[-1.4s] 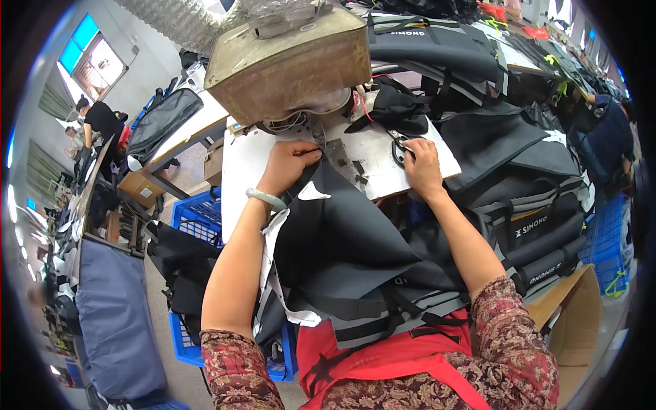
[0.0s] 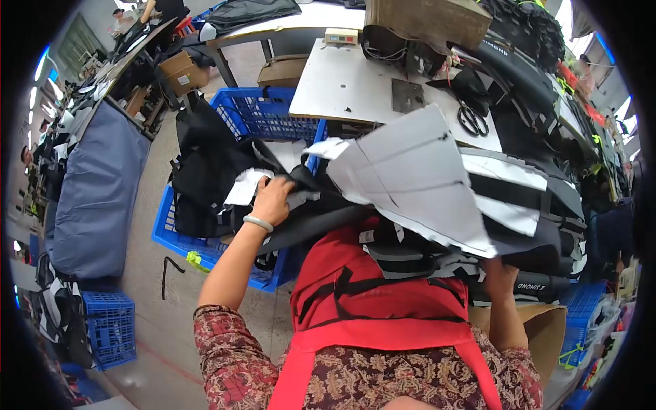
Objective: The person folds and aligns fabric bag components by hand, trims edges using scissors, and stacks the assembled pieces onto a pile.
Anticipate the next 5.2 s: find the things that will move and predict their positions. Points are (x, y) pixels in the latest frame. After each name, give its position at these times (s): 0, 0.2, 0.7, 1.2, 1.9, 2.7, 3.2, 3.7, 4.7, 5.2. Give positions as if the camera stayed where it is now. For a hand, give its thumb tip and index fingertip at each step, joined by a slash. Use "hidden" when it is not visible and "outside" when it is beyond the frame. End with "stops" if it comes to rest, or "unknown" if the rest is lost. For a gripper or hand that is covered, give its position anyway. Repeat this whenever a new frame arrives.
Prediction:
dark gray bag panel with white lining: (410, 195) (469, 195) (529, 240) (498, 247) (505, 215) (477, 146) (466, 141) (455, 135) (581, 141) (538, 163)
left hand: (283, 197)/(292, 185) (276, 188)/(282, 184) (294, 247)/(295, 240) (402, 247)/(405, 246) (435, 184)/(422, 176) (422, 88)/(422, 92) (419, 82)/(418, 86) (417, 75)/(416, 79) (367, 195)/(367, 196) (359, 195)/(360, 196)
right hand: (487, 248)/(492, 236) (587, 257)/(587, 245) (611, 284)/(611, 272) (621, 252)/(619, 244) (464, 186)/(471, 173) (459, 94)/(456, 96) (449, 89)/(446, 92) (452, 80)/(448, 81) (619, 148)/(617, 131) (532, 179)/(527, 162)

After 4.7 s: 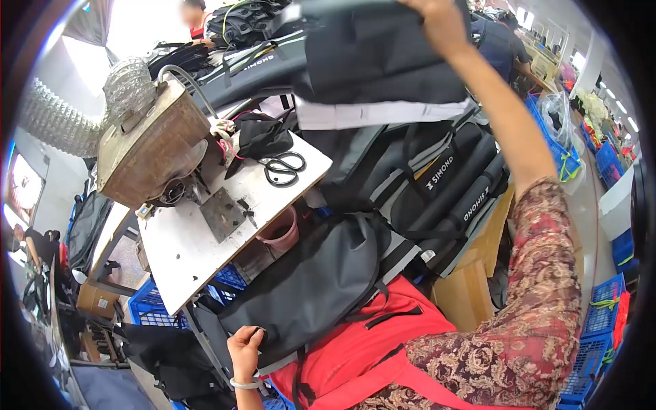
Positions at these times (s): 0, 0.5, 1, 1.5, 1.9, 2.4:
dark gray bag panel with white lining: (384, 61) (374, 118) (359, 104) stops
dark gray bag panel with straps: (308, 287) (304, 279) (307, 272) (324, 265) stops
gray bag piece with SIMOND logo: (261, 72) (261, 72) (261, 72) (260, 63) (269, 61) (266, 62)
left hand: (261, 332)/(263, 332) (259, 333)/(261, 332) (268, 314)/(265, 312) (269, 291)/(268, 295) (276, 288)/(274, 292) (277, 289)/(275, 292)
right hand: (426, 16)/(408, 3) (382, 138)/(364, 131) (310, 85)/(322, 102) (294, 57)/(310, 53) (308, 60)/(327, 58) (316, 41)/(320, 42)

